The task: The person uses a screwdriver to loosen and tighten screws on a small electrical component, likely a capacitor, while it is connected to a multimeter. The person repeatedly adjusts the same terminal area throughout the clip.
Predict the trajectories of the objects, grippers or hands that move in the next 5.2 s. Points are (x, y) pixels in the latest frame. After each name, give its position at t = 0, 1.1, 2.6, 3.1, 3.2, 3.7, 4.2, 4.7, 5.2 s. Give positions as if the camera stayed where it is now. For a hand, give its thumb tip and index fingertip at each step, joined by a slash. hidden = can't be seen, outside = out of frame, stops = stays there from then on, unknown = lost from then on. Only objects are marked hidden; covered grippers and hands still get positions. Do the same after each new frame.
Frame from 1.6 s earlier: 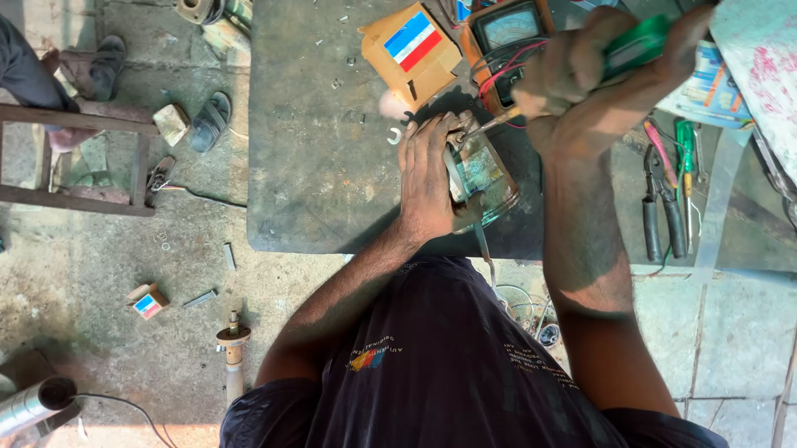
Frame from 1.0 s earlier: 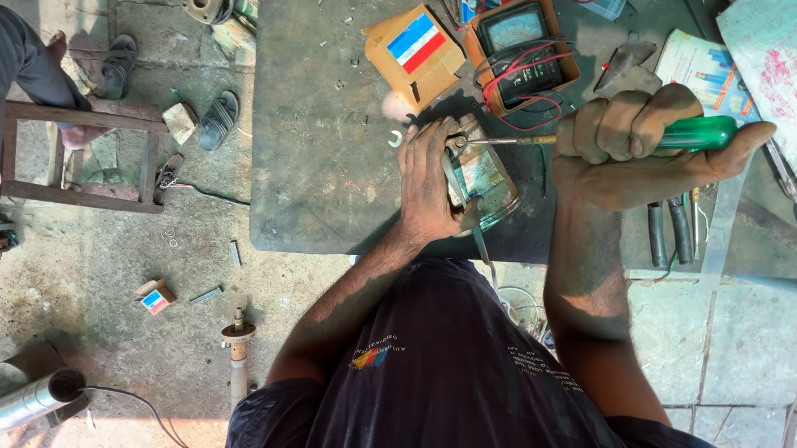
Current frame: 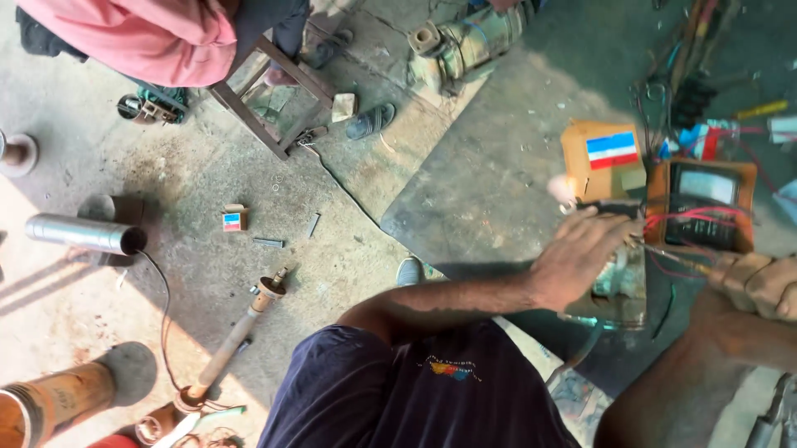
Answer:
large green-handled screwdriver: (729, 276) (755, 304) (750, 322) (760, 321) (761, 321) (768, 321) (784, 341) outside (787, 346)
metal electrical component with grey cable: (610, 276) (617, 278) (620, 287) (620, 288) (620, 287) (624, 290) (627, 291) (623, 290) (624, 285)
left hand: (604, 258)/(636, 228) (614, 255)/(635, 219) (644, 282)/(678, 257) (649, 283)/(674, 246) (651, 279)/(675, 246) (642, 288)/(667, 261) (640, 289)/(665, 268) (642, 286)/(664, 266) (639, 283)/(660, 260)
right hand: outside/(779, 326) outside/(785, 312) outside/(751, 337) outside/(792, 334) outside/(789, 336) (769, 300)/(753, 313) outside outside outside

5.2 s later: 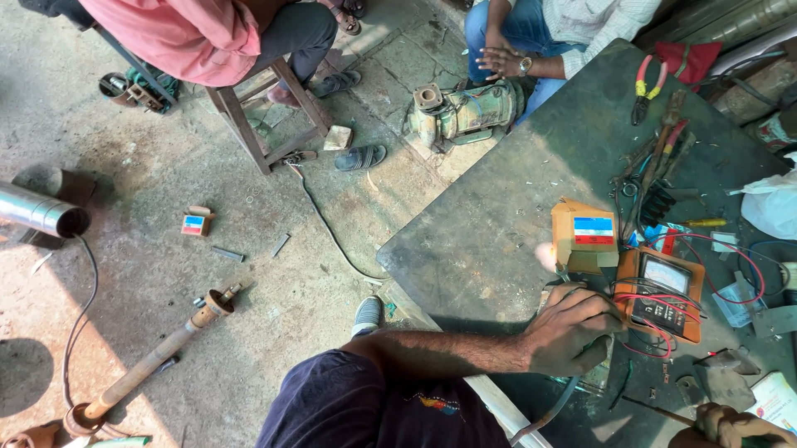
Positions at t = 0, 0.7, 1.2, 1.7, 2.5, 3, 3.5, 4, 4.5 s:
large green-handled screwdriver: (707, 428) (708, 400) (691, 405) (681, 418) (698, 427) (697, 378) (674, 380) (671, 384) (666, 382)
metal electrical component with grey cable: (585, 348) (580, 340) (568, 332) (567, 339) (573, 345) stops
left hand: (598, 349)/(619, 331) (609, 341)/(626, 320) (585, 321)/(598, 297) (592, 327)/(605, 314) (593, 347)/(609, 299) (605, 341)/(624, 289) (617, 350)/(635, 330) (621, 354)/(637, 339) (618, 358)/(635, 337)
right hand: (785, 417)/(740, 420) (773, 397)/(725, 410) (766, 416)/(712, 419) (753, 438)/(706, 425) (757, 421)/(706, 415) (764, 418)/(718, 387) (740, 413)/(677, 383) (751, 400)/(678, 372) (733, 402)/(678, 386)

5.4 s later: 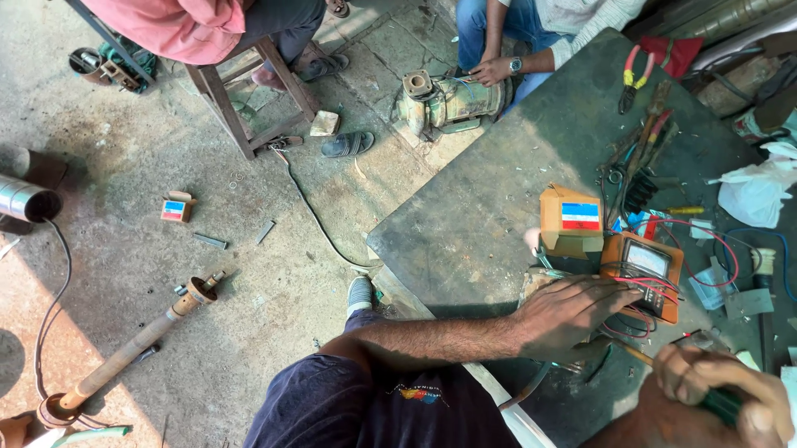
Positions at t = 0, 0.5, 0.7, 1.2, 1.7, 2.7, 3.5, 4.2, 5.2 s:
large green-handled screwdriver: (679, 376) (656, 381) (657, 383) (649, 386) (633, 380) (621, 389) (665, 357) (684, 337) (696, 387)
metal electrical component with grey cable: (554, 329) (551, 325) (551, 325) (558, 330) (553, 328) hidden (574, 313) (568, 313) (586, 315)
left hand: (601, 347)/(636, 293) (591, 343)/(607, 332) (579, 336)/(602, 330) (591, 350)/(594, 332) (577, 346)/(581, 329) (573, 353)/(598, 325) (568, 323)/(585, 269) (558, 319)/(581, 274) (577, 285)/(597, 282)
right hand: (758, 409)/(690, 386) (730, 419)/(674, 378) (745, 421)/(680, 382) (731, 434)/(675, 398) (709, 420)/(657, 391) (692, 447)/(639, 411) (740, 430)/(693, 392) outside/(731, 364) outside/(734, 420)

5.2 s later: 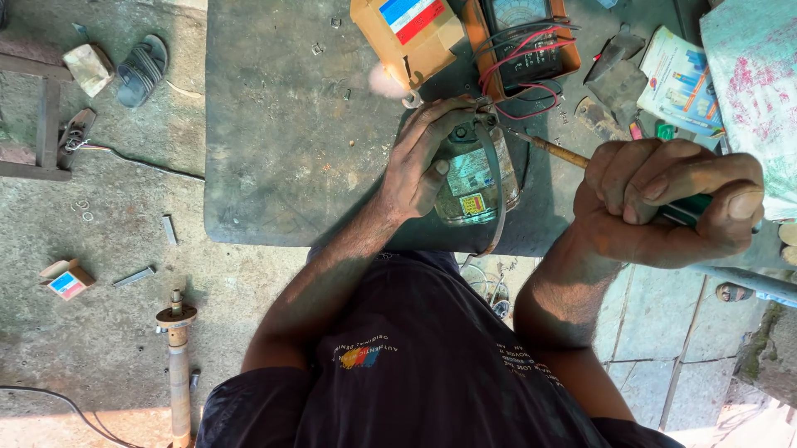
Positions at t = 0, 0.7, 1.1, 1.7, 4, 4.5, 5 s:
left hand: (440, 158)/(466, 110) (474, 168)/(476, 107) (476, 171)/(475, 102) (469, 174)/(468, 101) unknown
right hand: (754, 207)/(676, 192) (743, 230)/(667, 207) (745, 232)/(653, 207) (676, 216)/(619, 198) unknown

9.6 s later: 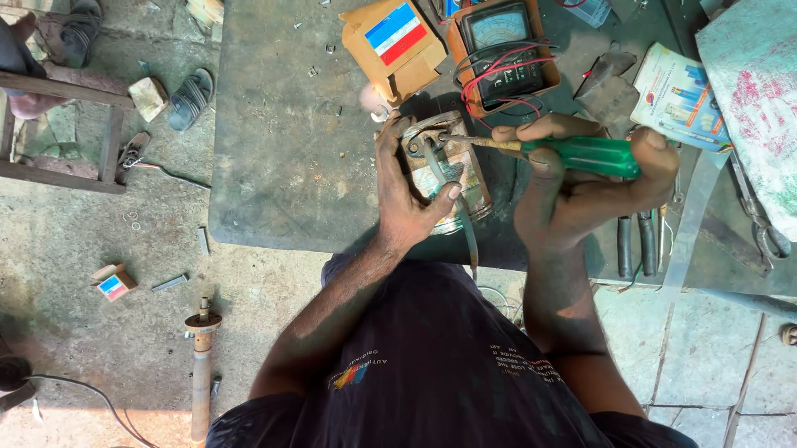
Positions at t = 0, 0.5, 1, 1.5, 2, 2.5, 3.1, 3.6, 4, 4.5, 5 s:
large green-handled screwdriver: (543, 149) (570, 161) (575, 170) (532, 150) (568, 165) (516, 135) (527, 131) (528, 117) (522, 114) (541, 137) (524, 118)
right hand: (568, 155)/(661, 157) (568, 159)/(671, 167) (560, 156)/(693, 149) (544, 150)/(638, 146) (552, 145)/(648, 125) (526, 145)/(602, 128) (534, 124)/(607, 101) (534, 117)/(628, 85) (527, 113)/(619, 70) (537, 118)/(614, 92) (543, 123)/(627, 83)

